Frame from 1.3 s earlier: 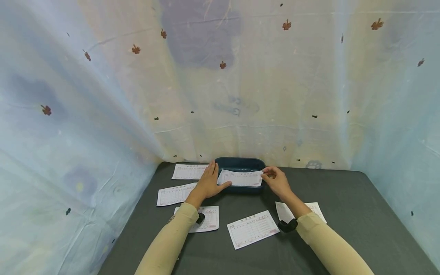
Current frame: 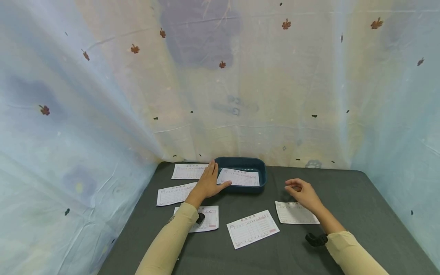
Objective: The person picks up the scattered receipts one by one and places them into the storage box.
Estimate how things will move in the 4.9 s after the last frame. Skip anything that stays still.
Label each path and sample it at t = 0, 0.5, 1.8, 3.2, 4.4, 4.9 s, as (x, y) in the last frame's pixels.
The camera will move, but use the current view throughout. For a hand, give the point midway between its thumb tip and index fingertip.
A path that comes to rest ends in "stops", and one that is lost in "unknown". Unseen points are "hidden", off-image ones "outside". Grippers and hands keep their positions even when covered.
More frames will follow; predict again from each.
cream receipt with red print: (298, 213) (298, 213) (298, 213) (300, 213) (295, 201) (292, 193)
right hand: (283, 187) (295, 193) (312, 204) (314, 208) (311, 197) (309, 191)

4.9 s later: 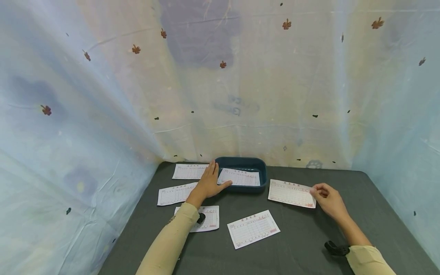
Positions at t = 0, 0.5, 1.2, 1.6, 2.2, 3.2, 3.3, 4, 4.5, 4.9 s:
cream receipt with red print: (292, 193) (290, 189) (283, 184) (272, 180) (261, 176) (247, 173) (246, 174) (243, 176) stops
right hand: (309, 192) (308, 188) (301, 182) (289, 178) (278, 173) (262, 169) (260, 169) (256, 171) stops

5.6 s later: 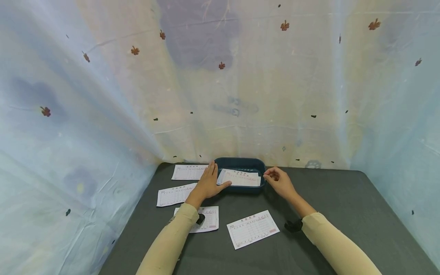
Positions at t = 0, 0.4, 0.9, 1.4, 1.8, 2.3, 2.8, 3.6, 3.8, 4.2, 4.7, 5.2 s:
white receipt with red stamp: (253, 229) (253, 229) (253, 229) (253, 229) (253, 229) (253, 229) (252, 228) (256, 219) (257, 215) (260, 206) (263, 190) (261, 178)
right hand: (262, 176) (265, 185) (265, 202) (263, 213) (263, 217) (264, 218) (266, 217) (270, 206) (272, 203) (277, 197) (284, 187) (281, 177)

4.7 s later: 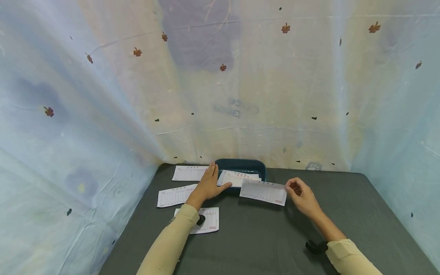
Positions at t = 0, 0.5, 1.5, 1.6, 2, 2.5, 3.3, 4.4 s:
white receipt with red stamp: (263, 192) (262, 180) (250, 169) (248, 170) (245, 174) (241, 178) stops
right hand: (284, 188) (281, 178) (269, 169) (267, 168) (262, 170) (257, 172) (254, 170) (252, 173)

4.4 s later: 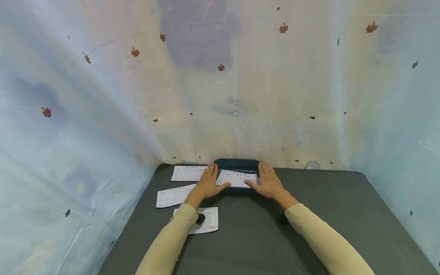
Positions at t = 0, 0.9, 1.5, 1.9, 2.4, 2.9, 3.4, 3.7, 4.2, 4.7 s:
left hand: (220, 175) (206, 182) (192, 197) (183, 207) (177, 215) (176, 218) (176, 219) (177, 220) (178, 216) (179, 205)

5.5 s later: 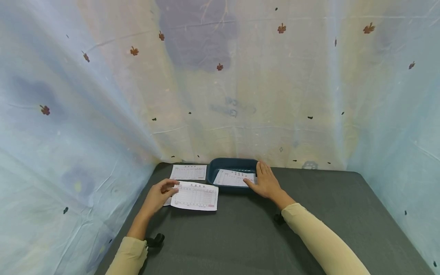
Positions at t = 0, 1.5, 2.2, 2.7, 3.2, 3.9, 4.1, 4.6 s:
white receipt with printed table: (195, 196) (210, 172) (222, 172) (230, 174) (234, 177) stops
left hand: (175, 187) (190, 165) (204, 164) (212, 166) (217, 168) (214, 170) (211, 170) (201, 174)

